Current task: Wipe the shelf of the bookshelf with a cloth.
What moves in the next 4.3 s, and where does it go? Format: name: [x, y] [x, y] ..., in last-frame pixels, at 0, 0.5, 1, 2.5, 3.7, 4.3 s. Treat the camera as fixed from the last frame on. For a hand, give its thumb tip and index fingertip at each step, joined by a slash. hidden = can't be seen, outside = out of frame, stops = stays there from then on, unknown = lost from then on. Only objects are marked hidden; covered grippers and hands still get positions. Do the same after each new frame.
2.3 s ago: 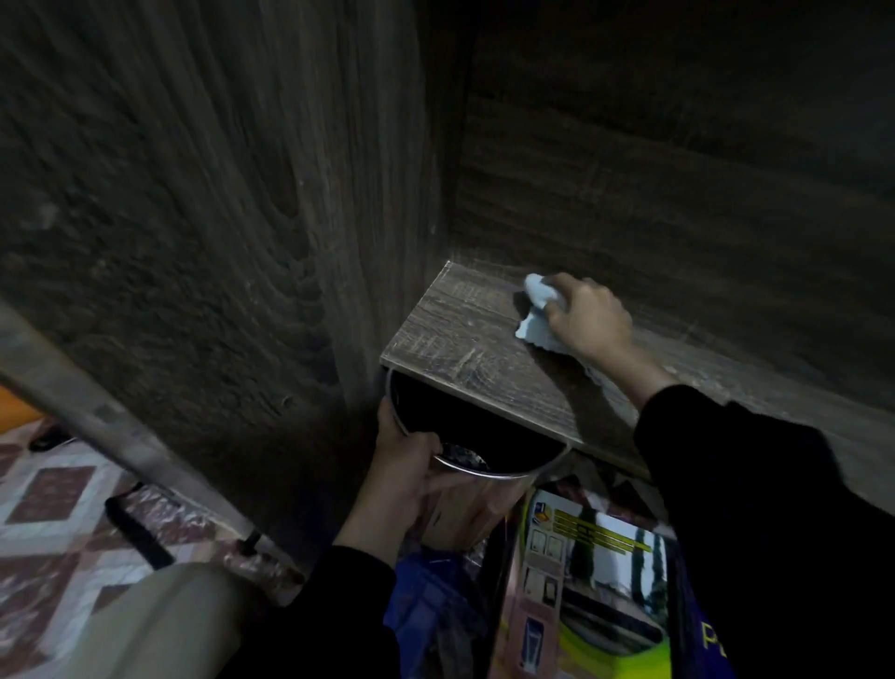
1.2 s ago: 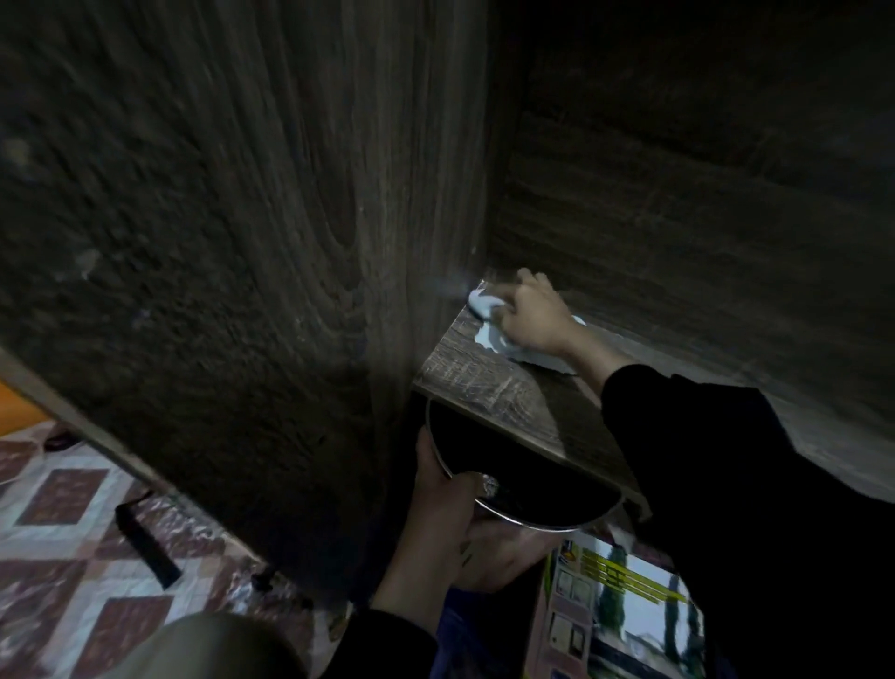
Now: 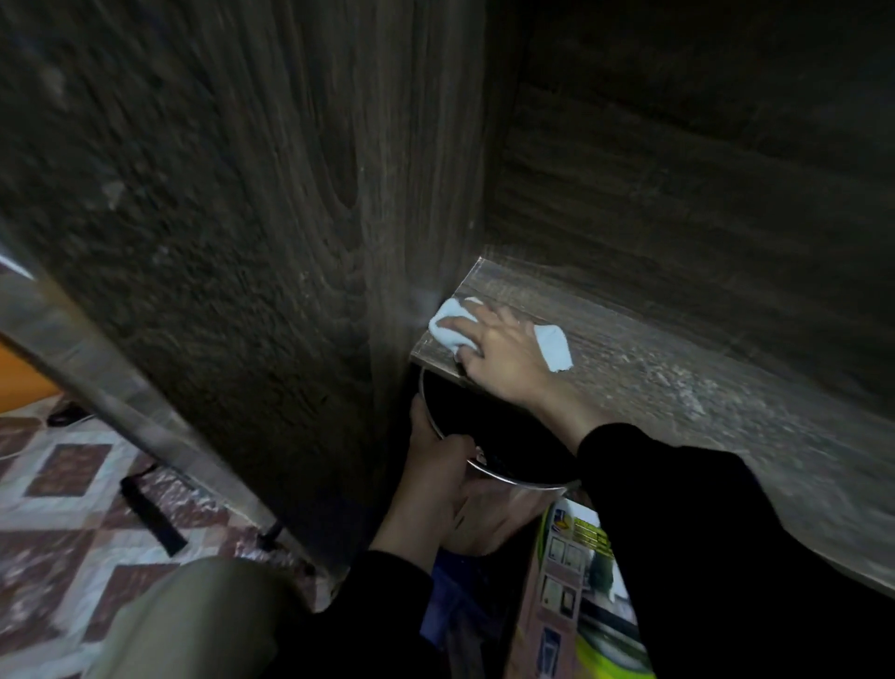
white cloth: [482, 330] [594, 340] [487, 392] [563, 379] [564, 537] [540, 530]
left hand: [471, 450]/[448, 379] [465, 454]/[451, 387] [476, 445]/[452, 381] [479, 460]/[461, 392] [459, 497]/[435, 432] [445, 489]/[404, 438]
right hand: [459, 343]/[437, 316] [590, 339]/[570, 313] [491, 415]/[452, 382] [519, 372]/[535, 332] [558, 509]/[540, 494] [549, 514]/[553, 516]

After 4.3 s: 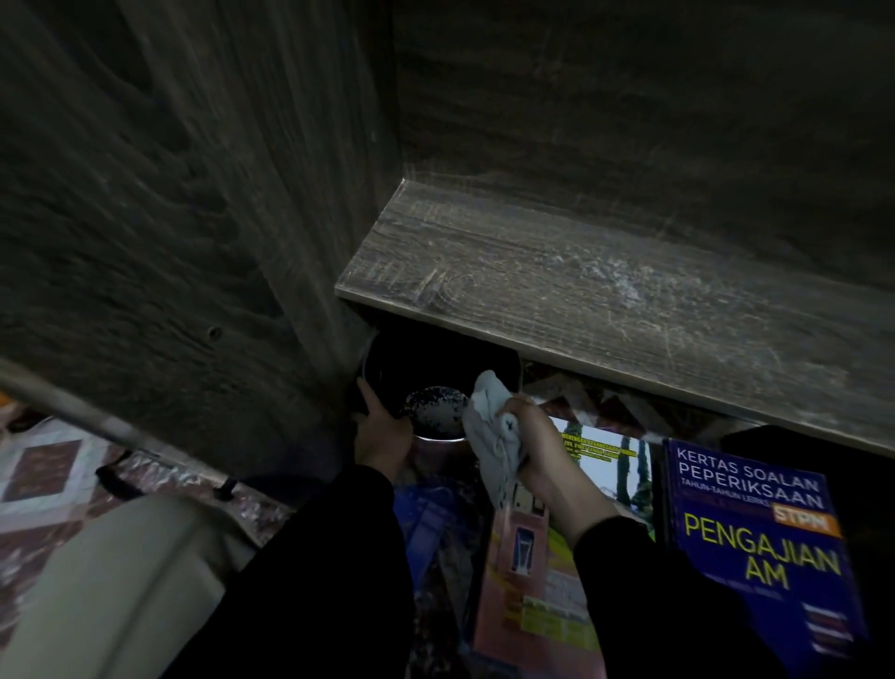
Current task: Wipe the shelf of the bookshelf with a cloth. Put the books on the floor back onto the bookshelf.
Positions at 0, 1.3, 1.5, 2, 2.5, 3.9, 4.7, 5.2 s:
round metal bin: [436, 395] hidden hidden [460, 400] stops
book stack with pink cover: [552, 560] [552, 560] [552, 560] [552, 560] [571, 549] [553, 541] [559, 556] [558, 562]

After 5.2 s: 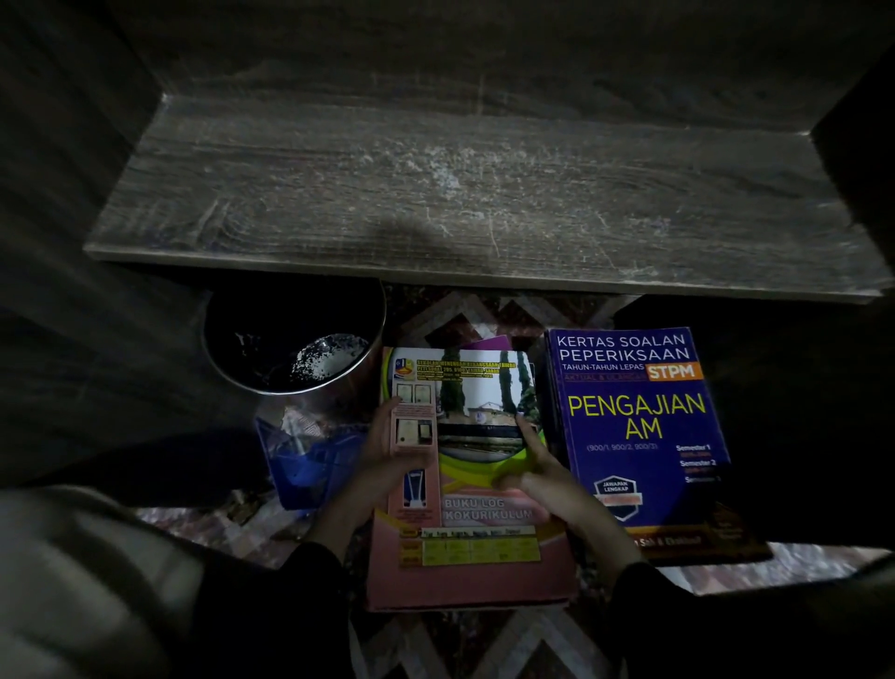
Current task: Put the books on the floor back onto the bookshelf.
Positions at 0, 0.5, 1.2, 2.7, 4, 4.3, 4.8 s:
book stack with pink cover: [466, 473] [473, 483] outside outside outside stops
book stack with purple Pengajian Am cover: [646, 438] [646, 438] [646, 438] [646, 438] [629, 444] [608, 451] [627, 447]
left hand: [433, 459]/[409, 397] [436, 457]/[410, 398] [393, 459]/[367, 325] [129, 253]/outside [612, 442]/[548, 384] [587, 447]/[539, 400] [614, 448]/[571, 406]
right hand: [492, 487]/[514, 409] [505, 497]/[513, 413] [573, 615]/[532, 512] [160, 219]/[133, 65] [638, 416]/[699, 371] [629, 416]/[682, 365] [642, 416]/[705, 396]

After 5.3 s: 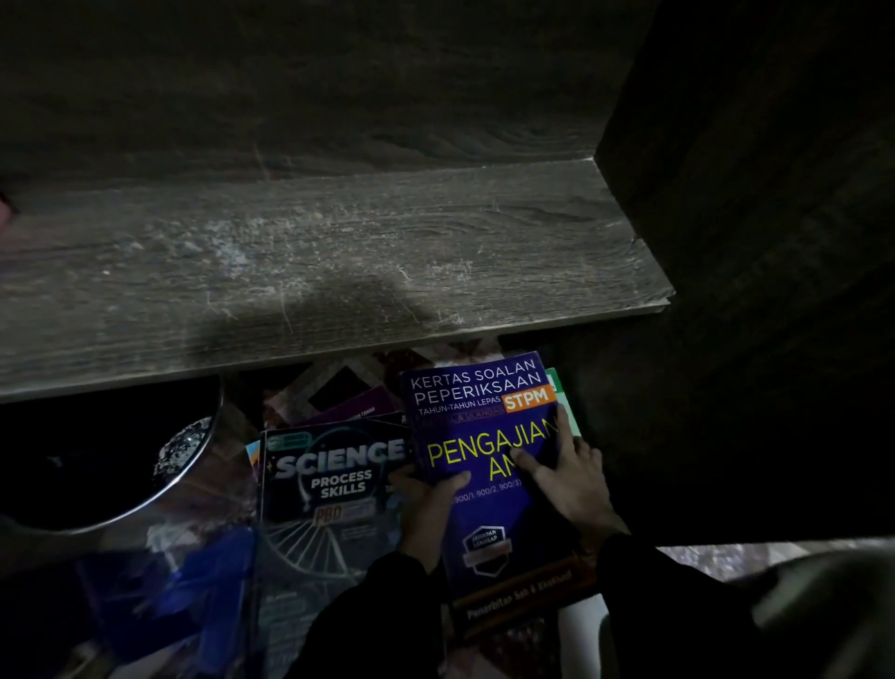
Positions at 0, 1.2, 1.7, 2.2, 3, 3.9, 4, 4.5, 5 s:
book stack with purple Pengajian Am cover: [501, 487] [453, 500] [388, 607] outside outside outside stops
book stack with black Science cover: [336, 529] [336, 529] [336, 529] [336, 529] [336, 529] [336, 529] [336, 529] [345, 548] [340, 558]
left hand: [475, 474]/[425, 472] [395, 471]/[385, 422] [246, 615]/[249, 480] unknown
right hand: [513, 448]/[564, 401] [487, 492]/[502, 409] [489, 663]/[413, 522] outside outside [195, 333]/[155, 327] [305, 408]/[283, 404] [369, 518]/[405, 469] [361, 522]/[414, 456]

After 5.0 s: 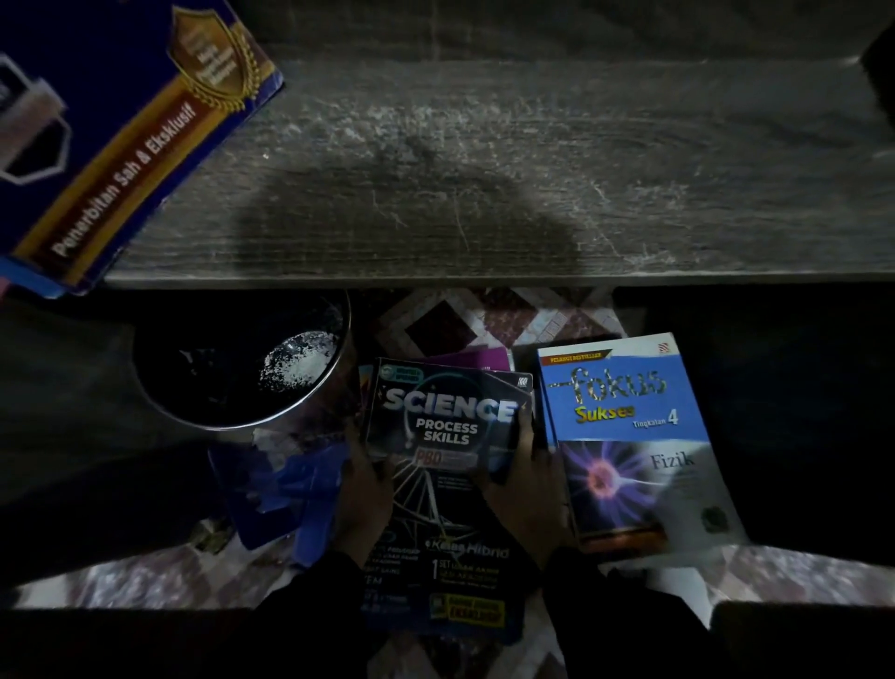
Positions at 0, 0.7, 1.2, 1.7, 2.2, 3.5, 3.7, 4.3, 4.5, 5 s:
book stack with black Science cover: [445, 493] [454, 495] [447, 502] [423, 506] [456, 504] hidden outside outside outside outside
left hand: [389, 458]/[345, 419] [420, 464]/[372, 402] [409, 459]/[378, 393] [379, 457]/[395, 444] [408, 456]/[363, 398] unknown
right hand: [468, 463]/[525, 406] [468, 461]/[514, 416] [490, 464]/[521, 408] [489, 448]/[508, 413] [479, 485]/[488, 403] unknown

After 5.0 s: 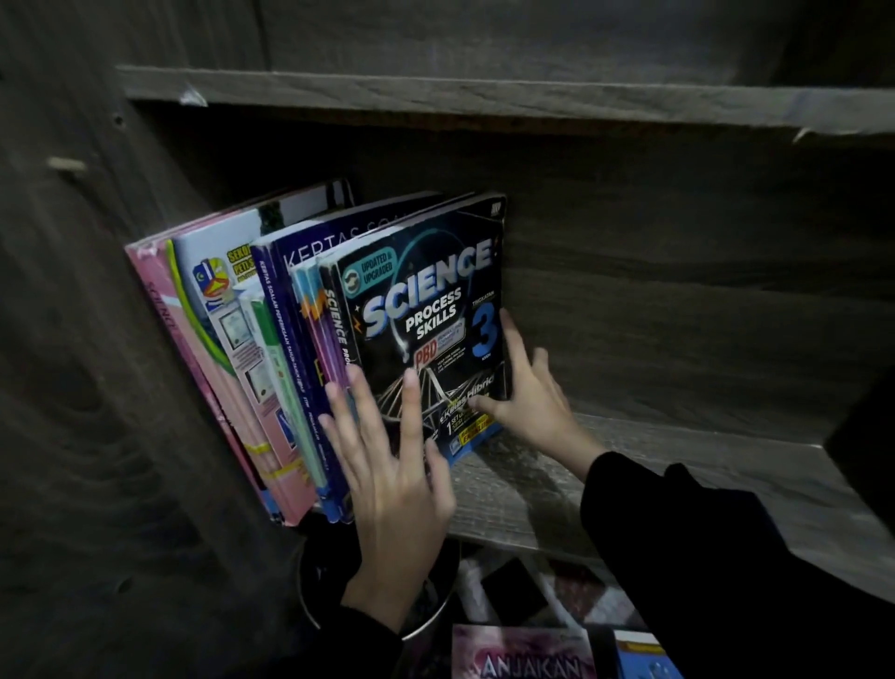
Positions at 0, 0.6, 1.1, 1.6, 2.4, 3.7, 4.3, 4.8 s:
book stack with black Science cover: [417, 336] [536, 447] stops
book stack with blue Fokus cover: [646, 658] [646, 658] outside outside outside outside outside [506, 347]
left hand: [424, 437]/[401, 366] [649, 596]/[668, 575] outside outside outside outside outside/[541, 543] [470, 412]/[460, 334]
right hand: [465, 395]/[507, 302] [697, 597]/[669, 600] outside outside outside outside outside/[680, 588] [535, 368]/[609, 254]

